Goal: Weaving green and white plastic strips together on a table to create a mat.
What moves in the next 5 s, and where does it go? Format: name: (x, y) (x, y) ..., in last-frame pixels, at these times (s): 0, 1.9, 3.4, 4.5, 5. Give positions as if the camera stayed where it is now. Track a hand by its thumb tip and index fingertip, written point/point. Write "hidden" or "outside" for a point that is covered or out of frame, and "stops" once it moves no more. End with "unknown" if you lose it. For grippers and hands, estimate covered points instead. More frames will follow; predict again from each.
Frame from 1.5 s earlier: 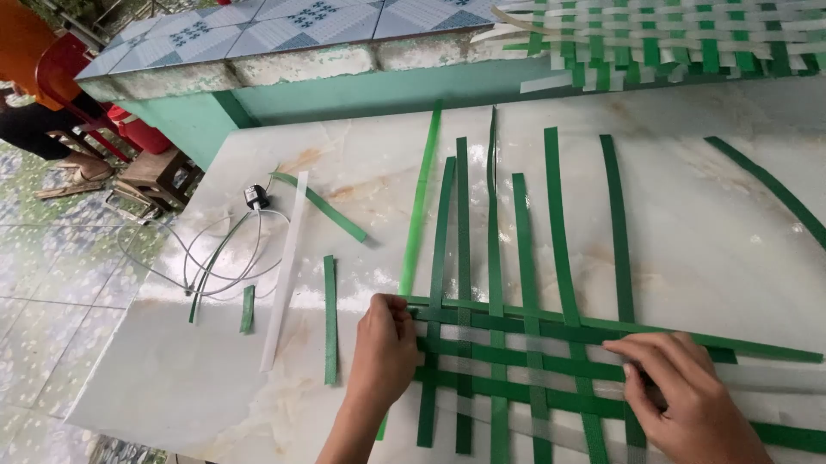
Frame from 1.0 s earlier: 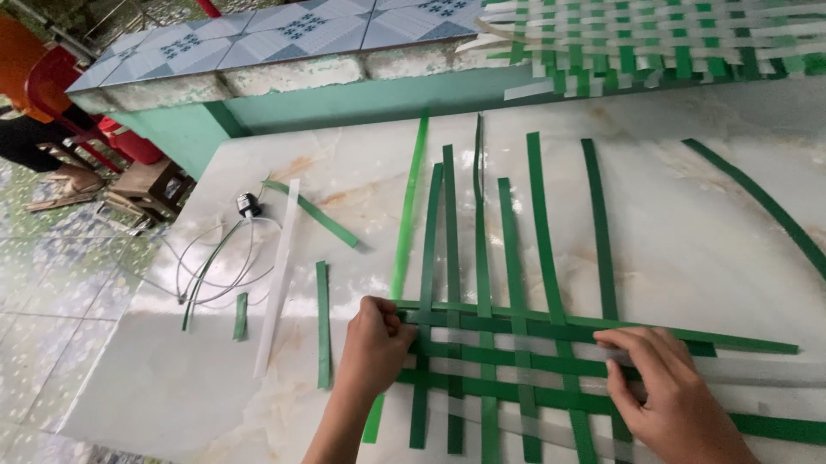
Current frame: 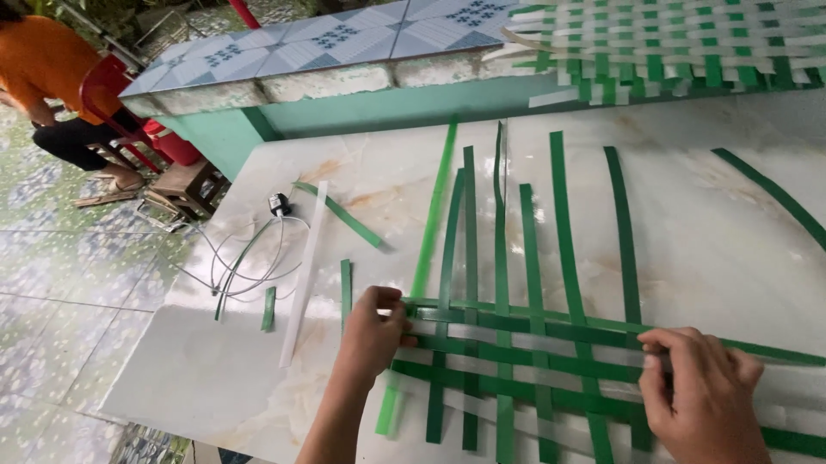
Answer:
left hand: (398, 303)/(401, 298) (412, 413)/(401, 397) (519, 394)/(487, 324) stops
right hand: (652, 363)/(647, 347) (680, 370)/(691, 363) (687, 356)/(694, 376) (617, 348)/(635, 359) (649, 352)/(673, 364)

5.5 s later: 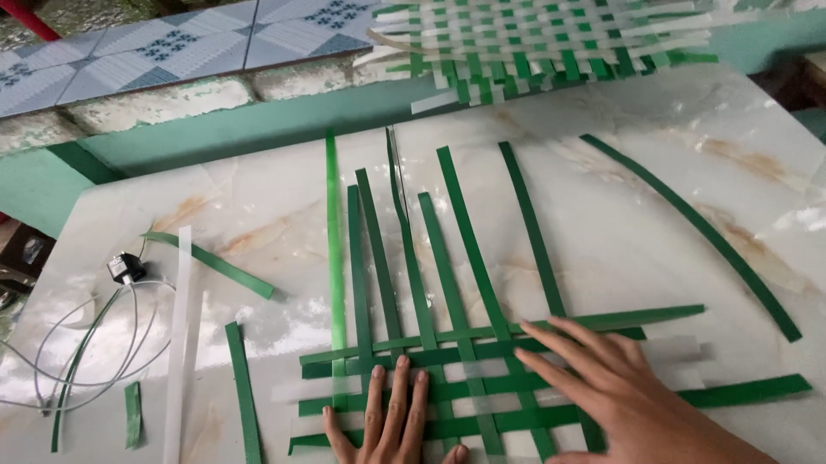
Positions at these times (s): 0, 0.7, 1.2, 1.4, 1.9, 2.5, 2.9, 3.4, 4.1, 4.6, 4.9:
left hand: (475, 437)/(423, 368) (479, 442)/(425, 368) (480, 442)/(424, 369) (479, 445)/(424, 370) (481, 443)/(424, 370) (479, 447)/(425, 371) (428, 396)/(424, 370) (354, 436)/(370, 347) (431, 441)/(432, 337) (442, 451)/(434, 349) (452, 448)/(400, 379)
right hand: outside/(510, 354) outside/(475, 328) outside/(558, 297) outside/(548, 312) outside/(558, 300) outside/(529, 322) (558, 460)/(525, 319) outside/(535, 317) outside/(545, 317) outside/(540, 318) outside/(547, 318)

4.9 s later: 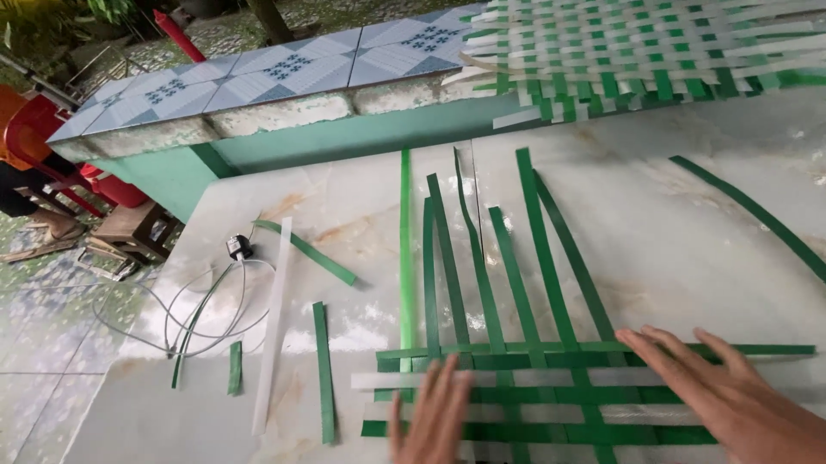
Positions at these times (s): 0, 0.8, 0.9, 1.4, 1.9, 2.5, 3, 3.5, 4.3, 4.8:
left hand: (502, 452)/(460, 371) (537, 463)/(508, 369) (544, 461)/(510, 364) (534, 463)/(506, 369) outside/(509, 365) outside/(510, 361) outside/(511, 360) outside/(510, 359) outside/(513, 358) outside/(515, 359)
right hand: outside/(614, 338) outside/(528, 361) outside/(519, 360) outside/(519, 368) outside/(534, 355) outside/(530, 349) outside/(537, 336) outside/(560, 337) outside/(597, 321) outside/(594, 337)

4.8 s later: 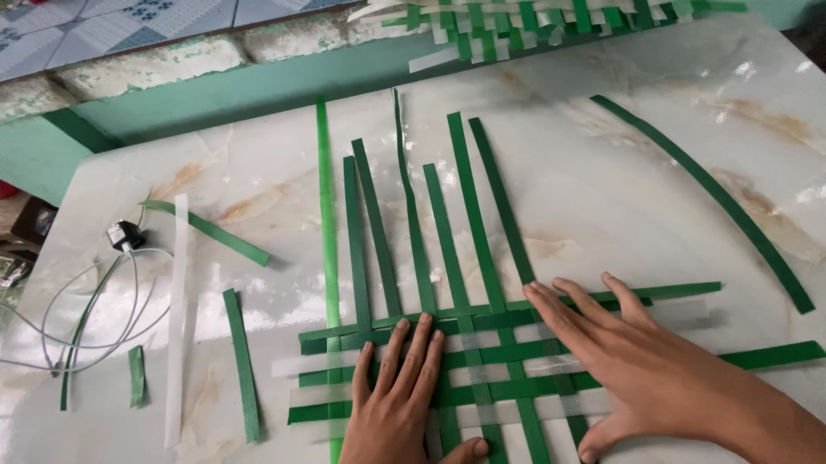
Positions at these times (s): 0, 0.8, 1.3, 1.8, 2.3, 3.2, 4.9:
loose partly woven green and white mat: (472, 352) (468, 352) (459, 354) (458, 355) (463, 354) (464, 356) (456, 362)
left hand: (495, 440)/(444, 330) (423, 448)/(395, 321) (427, 452)/(410, 311) (426, 460)/(410, 304) outside/(420, 309) outside/(431, 310) outside
right hand: outside/(523, 293) (516, 442)/(506, 271) (443, 453)/(430, 310) outside/(421, 311) outside/(424, 313) outside/(432, 317) outside/(432, 300)

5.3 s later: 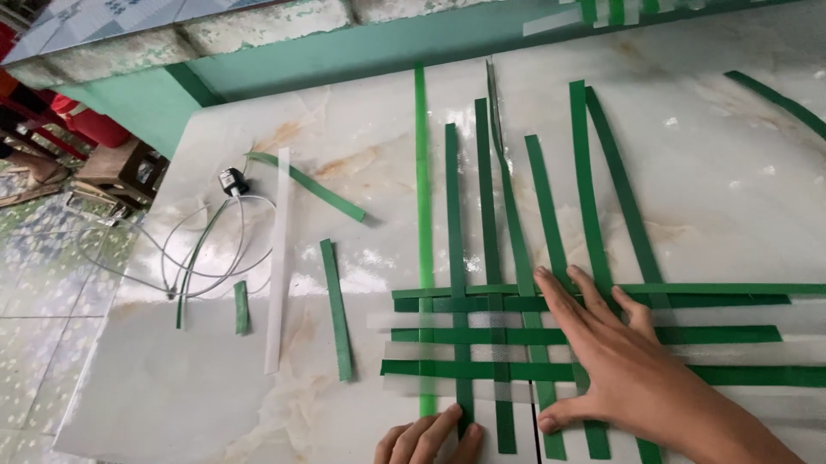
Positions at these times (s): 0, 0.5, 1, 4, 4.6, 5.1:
long curved dark green strip: (816, 125) (816, 125) (816, 125) outside outside outside
left hand: (475, 424)/(451, 407) (449, 444)/(422, 414) (434, 425)/(415, 402) (542, 353)/(544, 333) (721, 376)/(684, 318) (712, 380)/(685, 320)
right hand: (529, 433)/(536, 272) (532, 434)/(537, 275) (530, 435)/(534, 276) outside (753, 253)/(730, 254) (757, 244)/(734, 247)

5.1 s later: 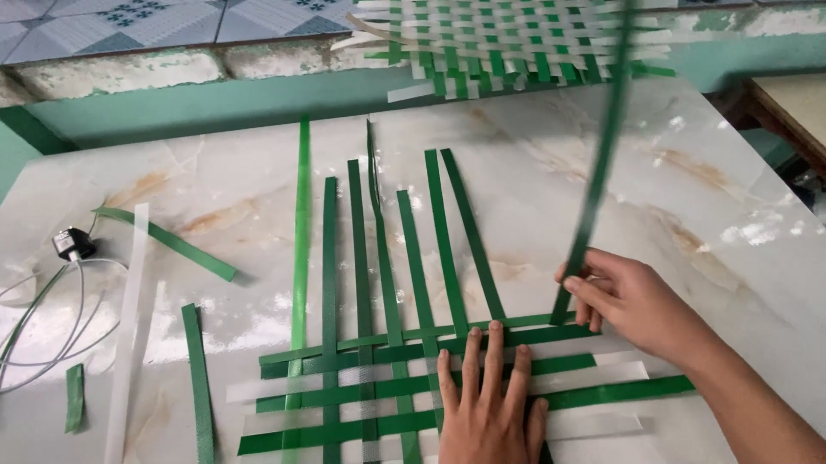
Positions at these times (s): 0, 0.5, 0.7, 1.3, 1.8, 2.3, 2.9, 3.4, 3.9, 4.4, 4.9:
long curved dark green strip: (608, 135) (564, 176) (561, 182) (534, 235) (544, 234) (536, 239) (592, 198) (585, 210) (546, 253) (552, 252) (554, 253)
left hand: (548, 403)/(525, 351) (551, 404)/(532, 358) (552, 400)/(531, 354) (562, 404)/(530, 353) (560, 405)/(533, 354) (559, 406)/(532, 353) (560, 409)/(535, 355) (555, 408)/(537, 380) (552, 407)/(544, 382) (551, 409)/(562, 384) (554, 411)/(563, 385)
right hand: (566, 281)/(554, 284) (572, 281)/(569, 291) (562, 280)/(572, 292) (560, 279)/(561, 288) (558, 272)/(557, 275) (551, 279)/(555, 284) (579, 278)/(589, 285) (578, 285)/(583, 291) (566, 299)/(565, 288) (558, 283)/(563, 273) (562, 285)/(571, 291)

